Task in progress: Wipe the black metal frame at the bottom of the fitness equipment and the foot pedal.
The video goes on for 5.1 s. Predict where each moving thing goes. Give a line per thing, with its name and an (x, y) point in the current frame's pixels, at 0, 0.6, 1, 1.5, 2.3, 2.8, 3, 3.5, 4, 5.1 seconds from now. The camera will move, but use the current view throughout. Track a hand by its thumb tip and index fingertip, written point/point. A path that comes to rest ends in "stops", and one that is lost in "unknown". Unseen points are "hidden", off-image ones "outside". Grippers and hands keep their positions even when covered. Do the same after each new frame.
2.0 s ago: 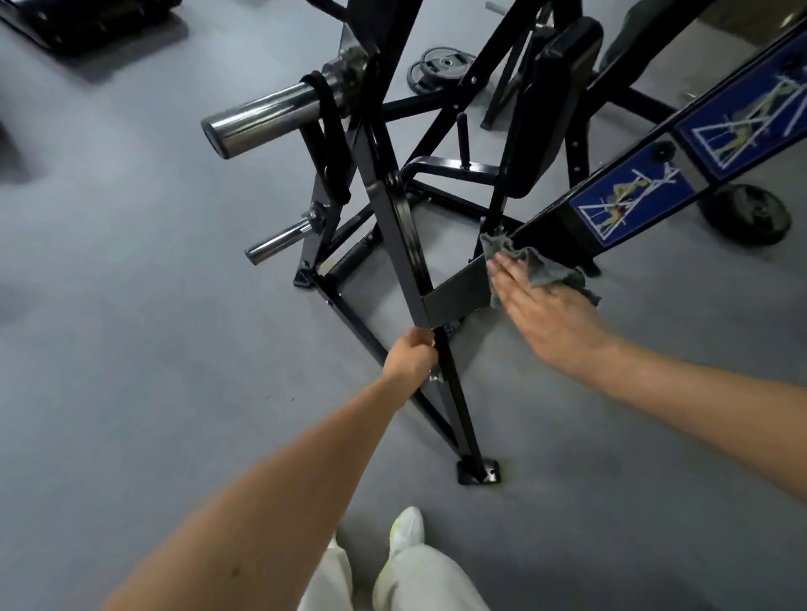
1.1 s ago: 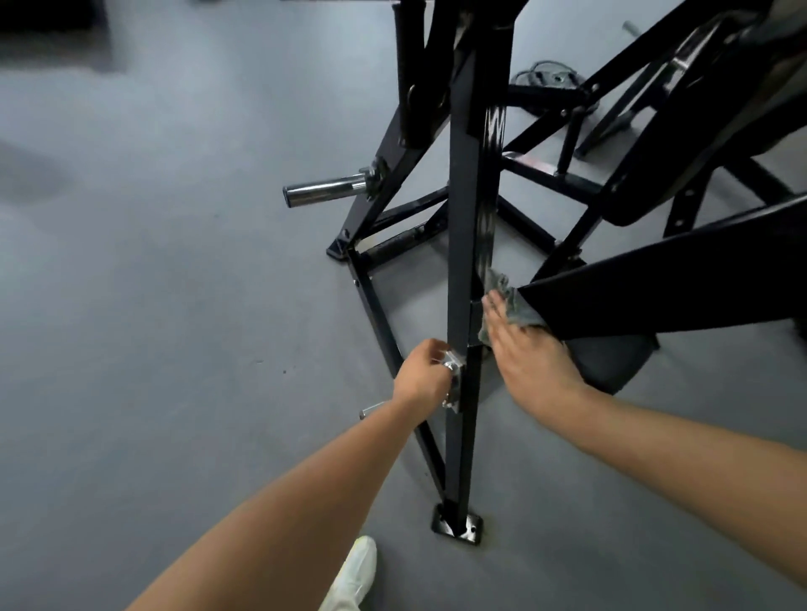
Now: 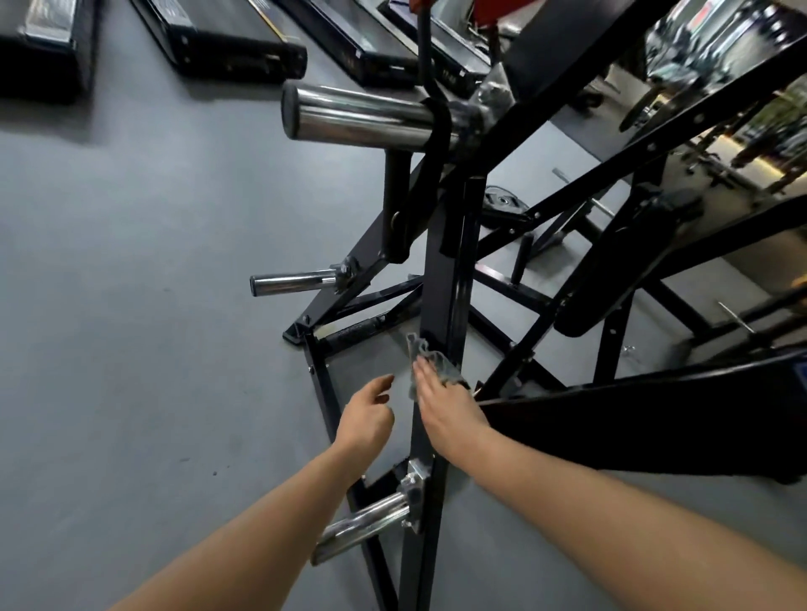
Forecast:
gray cleaning cloth: (436, 365) (461, 253) (463, 217) (422, 428) (385, 500) (345, 512) (387, 496) (345, 510) (365, 517) (396, 566)
left hand: (378, 427)/(390, 382) (410, 410)/(420, 370) (396, 438)/(406, 399) (356, 532)/(369, 508) (321, 539)/(329, 525) (298, 535)/(305, 530) (302, 540)/(317, 524) (307, 529)/(312, 503) (320, 583)/(340, 541) outside
right hand: (428, 410)/(413, 374) (431, 298)/(429, 251) (441, 253)/(437, 206) (407, 469)/(405, 445) (367, 543)/(363, 501) (330, 572)/(318, 525) (388, 532)/(377, 493) (348, 558)/(328, 520) (336, 562)/(347, 522) (398, 601)/(395, 571)

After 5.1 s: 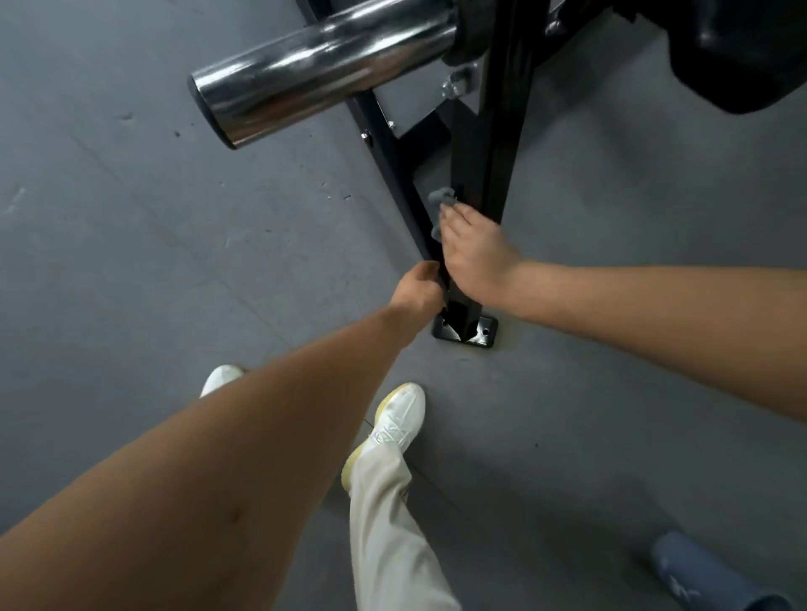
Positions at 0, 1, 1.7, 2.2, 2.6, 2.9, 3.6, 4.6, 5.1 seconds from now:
gray cleaning cloth: (443, 209) (450, 317) (499, 155) hidden hidden hidden hidden hidden hidden
left hand: (428, 306)/(437, 273) (402, 339)/(412, 314) (298, 296)/(347, 238) unknown
right hand: (448, 251)/(442, 219) (462, 351)/(456, 331) (497, 226)/(493, 172) unknown

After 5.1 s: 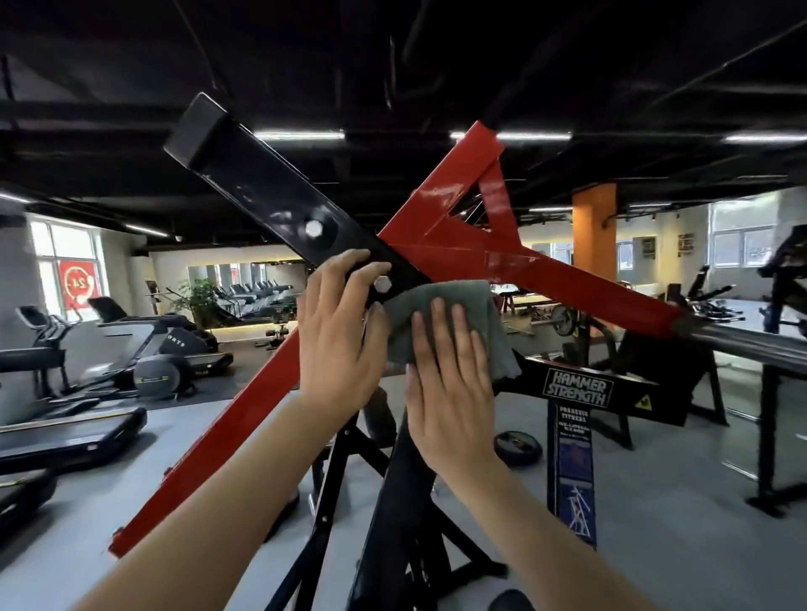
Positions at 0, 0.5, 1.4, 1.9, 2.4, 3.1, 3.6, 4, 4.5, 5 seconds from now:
gray cleaning cloth: (448, 325) (445, 307) (383, 261) (370, 255) (304, 215) (278, 214) (195, 154) (214, 134) (330, 453) (427, 416)
left hand: (372, 308)/(381, 270) (355, 326)/(373, 272) (302, 320)/(308, 276) (263, 287)/(271, 225) (220, 214)/(214, 140) (168, 218)/(169, 138) (145, 199)/(134, 155) (174, 233)/(166, 179) (307, 450)/(326, 434) (386, 460)/(397, 424)
right hand: (416, 364)/(429, 315) (412, 335)/(417, 290) (352, 279)/(352, 235) (335, 289)/(345, 228) (282, 232)/(296, 195) (269, 261)/(251, 197) (176, 196)/(153, 124) (213, 154)/(188, 87) (349, 454)/(334, 431) (421, 432)/(428, 404)

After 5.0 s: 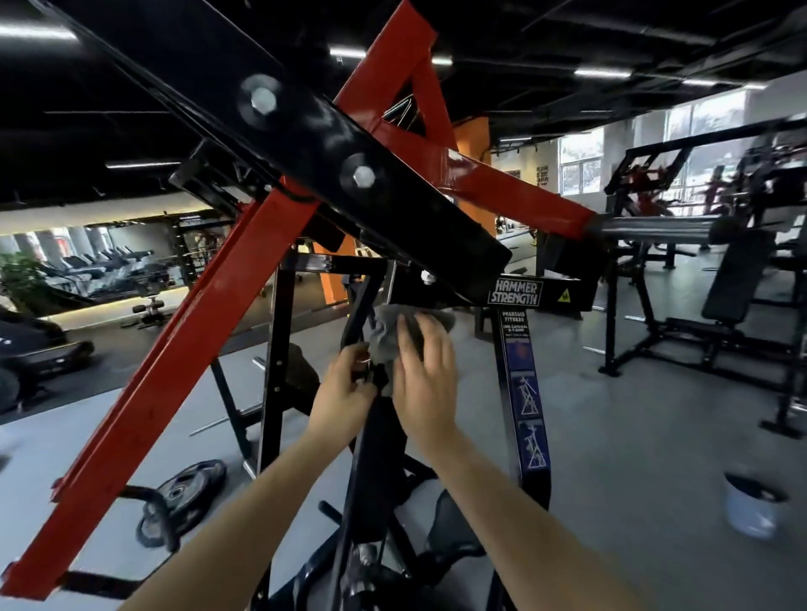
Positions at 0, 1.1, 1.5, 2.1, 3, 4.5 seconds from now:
gray cleaning cloth: (406, 333) (409, 342) (398, 412) (387, 444) (354, 601) outside
left hand: (369, 385)/(374, 347) (349, 449)/(366, 420) (328, 539)/(353, 506) (360, 607)/(357, 576) outside outside
right hand: (403, 349)/(404, 320) (402, 364)/(396, 328) (389, 437)/(392, 402) (398, 473)/(381, 438) (386, 606)/(356, 584) outside

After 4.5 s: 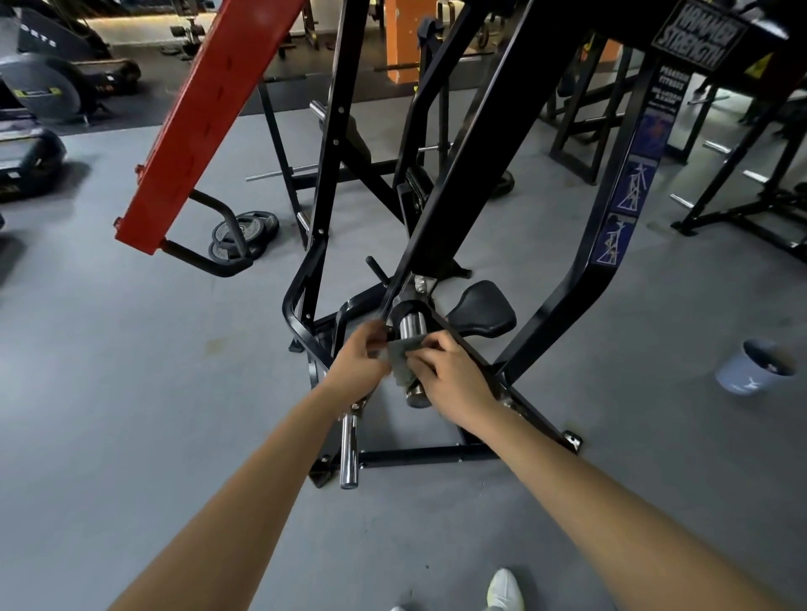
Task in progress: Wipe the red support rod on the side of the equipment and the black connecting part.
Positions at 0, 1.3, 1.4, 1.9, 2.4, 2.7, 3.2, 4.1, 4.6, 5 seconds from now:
gray cleaning cloth: (406, 359) (400, 391) (407, 394) (403, 401) (409, 351) (431, 110) (346, 212) (343, 434) (341, 428) (344, 461)
left hand: (388, 374)/(385, 330) (388, 395)/(397, 376) (388, 398)/(396, 382) (377, 413)/(391, 393) (355, 330)/(369, 309) (392, 209)/(414, 169) (353, 249)/(368, 244) (320, 460)/(331, 450) (323, 458)/(334, 446) (326, 465)/(336, 450)
right hand: (411, 362)/(407, 361) (402, 391)/(402, 385) (401, 380)/(400, 378) (404, 392)/(406, 388) (409, 353)/(403, 349) (449, 121)/(452, 74) (362, 207)/(358, 191) (347, 433)/(353, 427) (342, 428)/(352, 422) (344, 460)/(355, 453)

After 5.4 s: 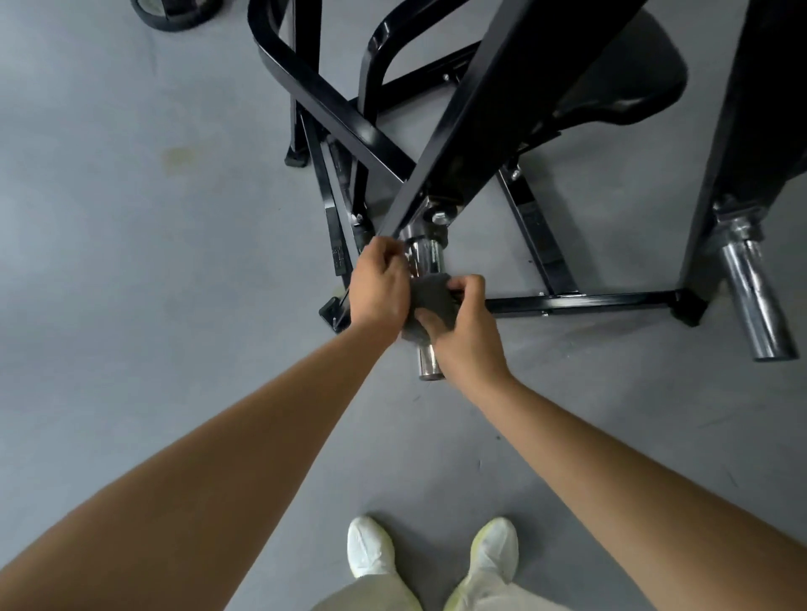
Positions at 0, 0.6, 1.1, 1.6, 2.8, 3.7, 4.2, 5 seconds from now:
gray cleaning cloth: (430, 306) (425, 284) (544, 184) (470, 162) (470, 169) (389, 276) (395, 270) (371, 301)
left hand: (398, 259)/(407, 251) (427, 186)/(424, 194) (427, 185)/(438, 187) (444, 169)/(454, 143) (414, 208)/(435, 182) (362, 297)/(363, 269) (356, 311)/(354, 282) (346, 330)/(346, 308)
right hand: (419, 308)/(447, 288) (411, 281)/(437, 259) (537, 198)/(557, 163) (499, 199)/(467, 156) (491, 194)/(462, 168) (392, 302)/(376, 283) (392, 289)/(389, 268) (382, 318)/(364, 301)

